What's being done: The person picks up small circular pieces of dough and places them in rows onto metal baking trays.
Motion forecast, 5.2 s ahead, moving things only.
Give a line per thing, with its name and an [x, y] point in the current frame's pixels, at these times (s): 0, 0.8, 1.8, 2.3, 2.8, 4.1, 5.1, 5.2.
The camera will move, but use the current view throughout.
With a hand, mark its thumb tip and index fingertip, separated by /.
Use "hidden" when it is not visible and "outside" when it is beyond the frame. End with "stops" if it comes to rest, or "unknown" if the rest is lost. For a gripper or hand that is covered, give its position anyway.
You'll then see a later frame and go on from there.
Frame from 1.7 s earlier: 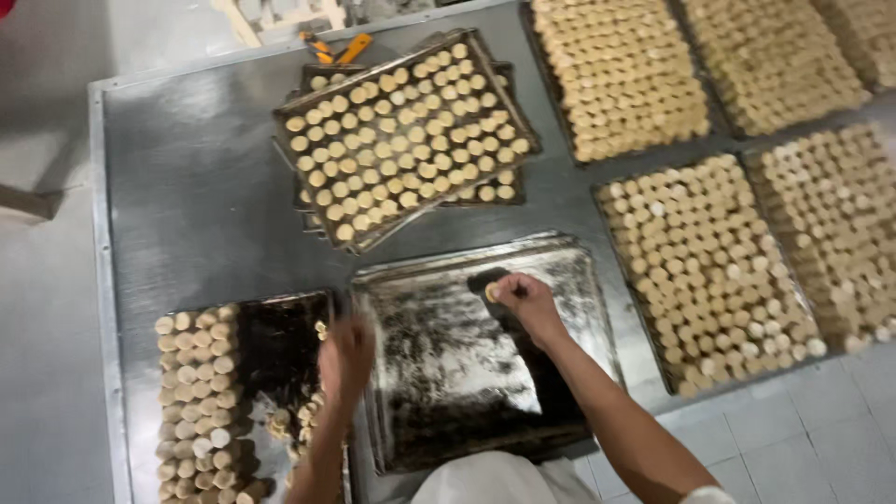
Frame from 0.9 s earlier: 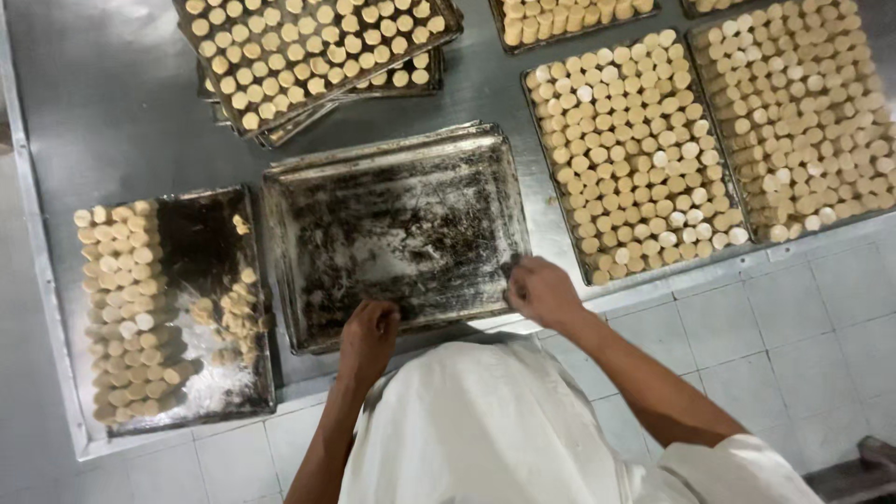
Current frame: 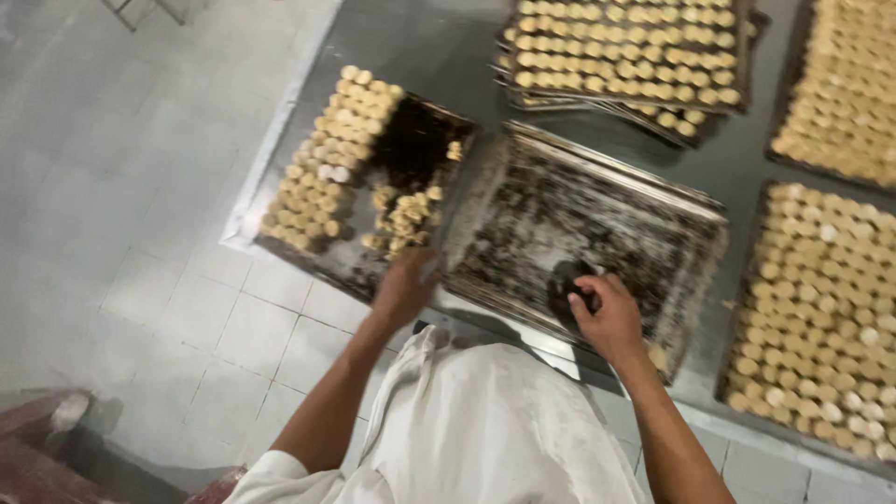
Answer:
small stack of dough rounds: hidden hidden hidden [568, 239] [568, 242] [600, 271] [587, 281] [586, 276]
left hand: [434, 276]/[434, 252] [295, 237]/[275, 227] [531, 185]/[543, 165] [557, 239]/[546, 238] [568, 236]/[559, 242] [592, 266]/[589, 264] [562, 261]/[560, 262] [557, 260]/[556, 260]
right hand: [569, 294]/[578, 280] [320, 239]/[314, 222] [560, 233]/[564, 230] [572, 226]/[566, 229] [570, 244]/[569, 250] [601, 283]/[597, 284] [588, 285]/[587, 273] [586, 284]/[585, 277]

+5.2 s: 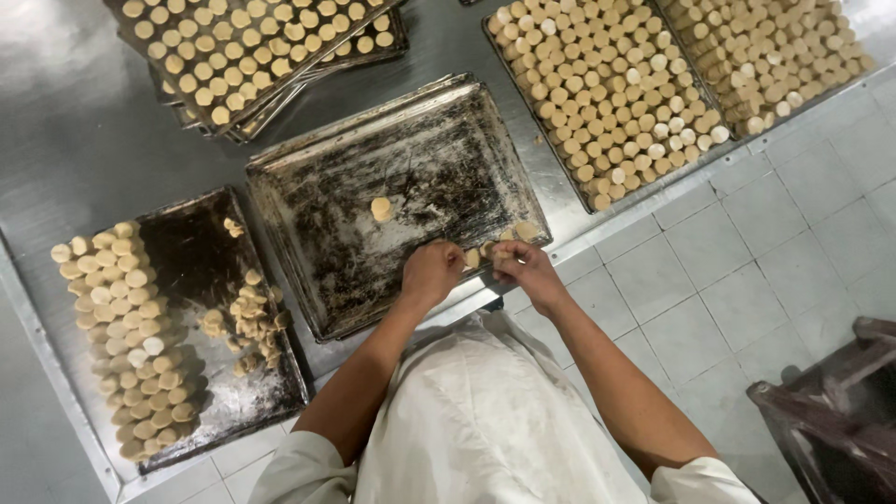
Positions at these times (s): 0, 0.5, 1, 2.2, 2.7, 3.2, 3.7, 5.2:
small stack of dough rounds: [493, 252] [468, 257] [471, 265] [455, 273] [441, 275] [425, 277] [413, 292] [383, 300]
round dough piece: [472, 258] hidden hidden [493, 259] stops
left hand: [460, 260]/[459, 259] [448, 272]/[447, 271] [440, 275]/[439, 271] [436, 284]/[437, 281] [405, 289]/[404, 289] [415, 291]/[413, 287] [405, 299]/[401, 296] [340, 318]/[335, 319]
right hand: [497, 260]/[492, 253] [472, 260]/[475, 257] [479, 268]/[476, 261] [448, 275]/[448, 277] [447, 272]/[447, 269] [429, 285]/[421, 269] [417, 295]/[414, 281] [385, 301]/[386, 303]

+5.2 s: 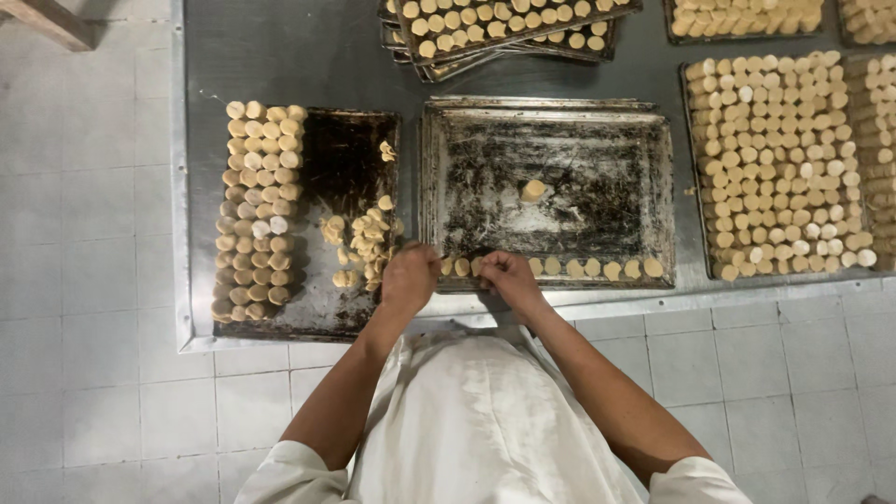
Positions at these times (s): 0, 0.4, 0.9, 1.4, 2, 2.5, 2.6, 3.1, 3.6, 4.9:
small stack of dough rounds: [533, 190] [533, 190] [516, 203] [517, 209] [486, 227] [510, 219] [510, 223] [535, 217] [562, 216] [652, 219]
small stack of dough rounds: [479, 266] [448, 268] hidden hidden hidden hidden hidden hidden hidden hidden
left hand: [442, 266]/[436, 266] [427, 269]/[425, 267] [458, 240]/[458, 235] [474, 211]/[472, 213] [450, 233]/[445, 230] [487, 230]/[485, 227] [476, 223]/[475, 219] [502, 230]/[496, 228] [528, 228]/[523, 232] [590, 231]/[582, 233]
right hand: [480, 268]/[480, 270] [453, 257]/[456, 253] [509, 209]/[513, 194] [507, 212]/[503, 206] [481, 235]/[488, 230] [504, 228]/[497, 216] [511, 227]/[500, 217] [512, 231]/[509, 221] [534, 227]/[531, 227] [585, 232]/[584, 235]

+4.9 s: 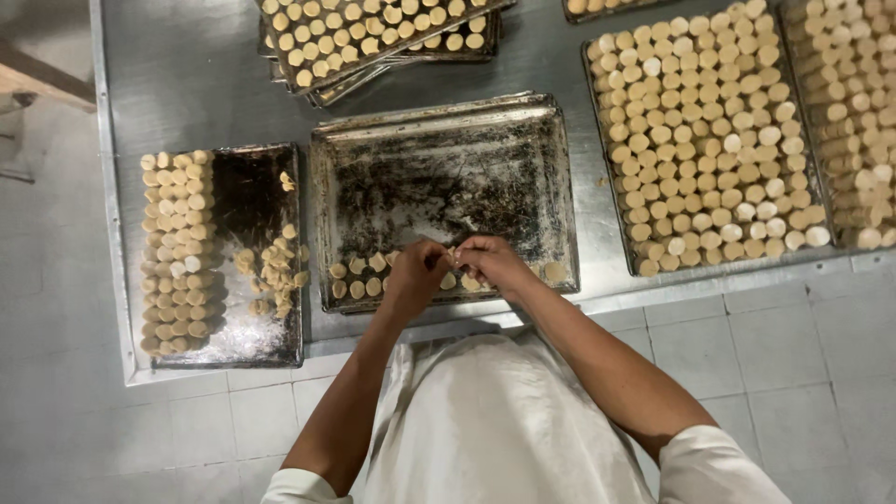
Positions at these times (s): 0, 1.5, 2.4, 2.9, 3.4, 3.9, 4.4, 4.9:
small stack of dough rounds: [456, 256] [485, 250] [513, 246] [526, 243] [504, 248] [518, 243] [525, 242] [540, 244]
left hand: [448, 259]/[445, 260] [455, 248]/[455, 251] [485, 239]/[480, 240] [490, 245]/[489, 240] [451, 209]/[454, 206] [510, 242]/[507, 242] [519, 240]/[510, 245] [511, 234]/[510, 237]
right hand: [460, 256]/[459, 260] [487, 253]/[487, 241] [514, 244]/[512, 235] [525, 244]/[523, 233] [506, 255]/[505, 243] [522, 245]/[524, 243] [535, 239]/[529, 243] [550, 239]/[545, 236]

